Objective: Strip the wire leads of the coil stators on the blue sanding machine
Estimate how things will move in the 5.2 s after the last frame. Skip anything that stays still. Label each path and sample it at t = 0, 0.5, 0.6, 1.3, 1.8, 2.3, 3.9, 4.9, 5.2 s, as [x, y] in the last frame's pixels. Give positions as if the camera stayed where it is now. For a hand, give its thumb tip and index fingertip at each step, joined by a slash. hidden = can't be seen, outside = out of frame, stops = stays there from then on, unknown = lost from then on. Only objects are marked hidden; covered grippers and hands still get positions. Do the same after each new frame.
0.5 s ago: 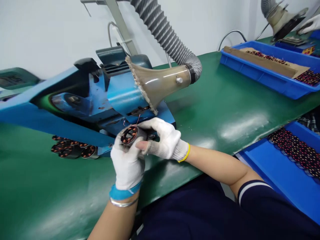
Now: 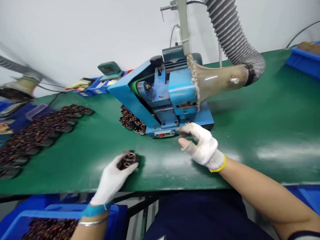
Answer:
black stator with copper coils: [127, 160] [60, 131] stops
black stator with copper coils: [141, 129] [137, 128] [133, 132] [190, 117] [192, 111] [188, 126] [204, 117] [210, 118] [209, 116]
left hand: [136, 158]/[128, 153] [148, 131]/[140, 127] [146, 132]/[137, 128] [190, 115]/[178, 115] [189, 113]/[180, 112] [185, 124]/[171, 120] [187, 113]/[175, 110] [189, 124]/[174, 115] [188, 117]/[179, 111]
right hand: [173, 142]/[173, 133] [174, 140]/[173, 135] [173, 143]/[172, 136] [171, 124]/[179, 112] [175, 114]/[181, 112] [170, 139]/[177, 124] unknown

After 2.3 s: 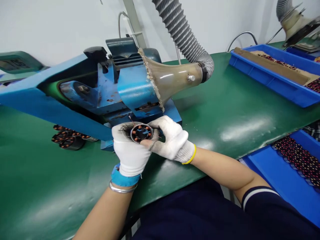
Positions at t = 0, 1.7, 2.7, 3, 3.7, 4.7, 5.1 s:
black stator with copper coils: [142, 133] [160, 119] [156, 123] [158, 120] [150, 127] outside outside
black stator with copper coils: hidden hidden hidden hidden hidden [44, 147] [13, 159]
left hand: [152, 127]/[133, 126] [153, 115]/[138, 114] [157, 126]/[137, 119] [154, 119]/[142, 113] [155, 120]/[140, 115] unknown

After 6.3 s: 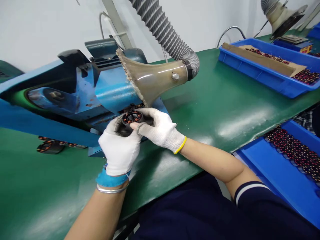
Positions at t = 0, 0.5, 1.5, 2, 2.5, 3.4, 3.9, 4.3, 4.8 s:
black stator with copper coils: [132, 120] [118, 135] [130, 119] [132, 118] [132, 115] [129, 119] [136, 130] [124, 129] [130, 120]
left hand: [140, 118]/[132, 114] [145, 131]/[114, 129] [140, 118]/[128, 114] [141, 116]/[128, 115] [141, 115]/[125, 118] [144, 120]/[135, 115] [153, 131]/[135, 123] [144, 127]/[121, 122] [138, 119]/[124, 117]
right hand: [120, 137]/[128, 115] [126, 157]/[126, 129] [114, 131]/[126, 118] [115, 126]/[129, 116] [120, 120]/[131, 115] [120, 132]/[136, 114] [121, 126]/[140, 121] [128, 117]/[142, 114] [112, 129]/[125, 116]

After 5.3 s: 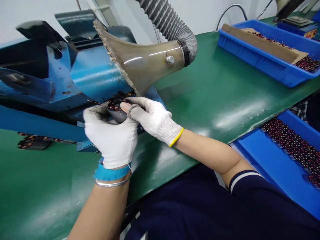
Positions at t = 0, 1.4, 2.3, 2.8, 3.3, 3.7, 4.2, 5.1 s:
black stator with copper coils: hidden [43, 139] [128, 147] [124, 122] [123, 107] [129, 109] [130, 119] [134, 129]
left hand: [129, 107]/[109, 107] [61, 135]/[44, 137] [142, 146]/[126, 137] [139, 125]/[125, 116] [131, 111]/[129, 109] [139, 115]/[131, 107] [138, 119]/[128, 112] [139, 132]/[131, 117]
right hand: [102, 110]/[116, 105] [123, 163]/[117, 150] [107, 139]/[124, 128] [104, 147]/[120, 122] [102, 111]/[123, 117] [106, 121]/[123, 115] [104, 131]/[121, 114] [119, 131]/[128, 121]

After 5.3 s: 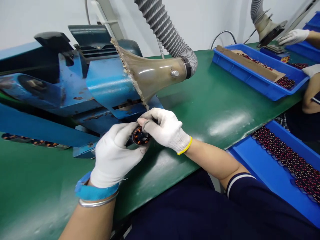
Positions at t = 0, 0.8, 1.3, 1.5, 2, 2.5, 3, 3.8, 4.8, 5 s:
black stator with copper coils: [141, 136] [118, 129] [125, 120] [127, 117] [129, 128] [121, 131] [121, 131] [126, 119] [121, 116] [117, 116]
left hand: [143, 137]/[139, 125] [136, 129]/[118, 119] [138, 120]/[118, 118] [140, 118]/[120, 115] [147, 126]/[119, 119] [138, 129]/[118, 118] [137, 132]/[115, 120] [137, 123]/[120, 113] [130, 118]/[113, 111] [128, 117]/[112, 112]
right hand: [122, 123]/[139, 123] [139, 116]/[144, 115] [103, 139]/[119, 118] [109, 137]/[120, 115] [121, 145]/[121, 115] [139, 111]/[145, 113] [130, 109]/[148, 112] [113, 136]/[122, 115] [112, 133]/[113, 117] [114, 136]/[115, 121]

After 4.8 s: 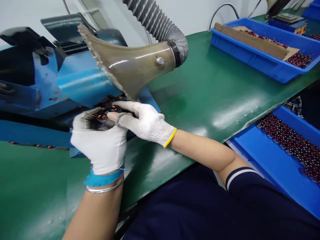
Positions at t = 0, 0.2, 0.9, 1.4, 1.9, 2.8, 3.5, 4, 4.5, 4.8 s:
black stator with copper coils: [109, 113] [104, 115] [113, 129] hidden hidden hidden hidden hidden hidden hidden
black stator with copper coils: hidden hidden hidden hidden [69, 141] [118, 151] [111, 115] [112, 108] [117, 109] [119, 126]
left hand: [120, 115]/[102, 110] [119, 115]/[100, 111] [130, 129]/[107, 119] unknown
right hand: [98, 133]/[101, 115] [100, 135]/[102, 119] [99, 155]/[110, 121] [104, 167]/[98, 149] [115, 161]/[109, 153] [93, 151]/[115, 139] [92, 139]/[107, 115] [93, 122]/[109, 117] [103, 125]/[113, 112] [110, 151]/[114, 120]

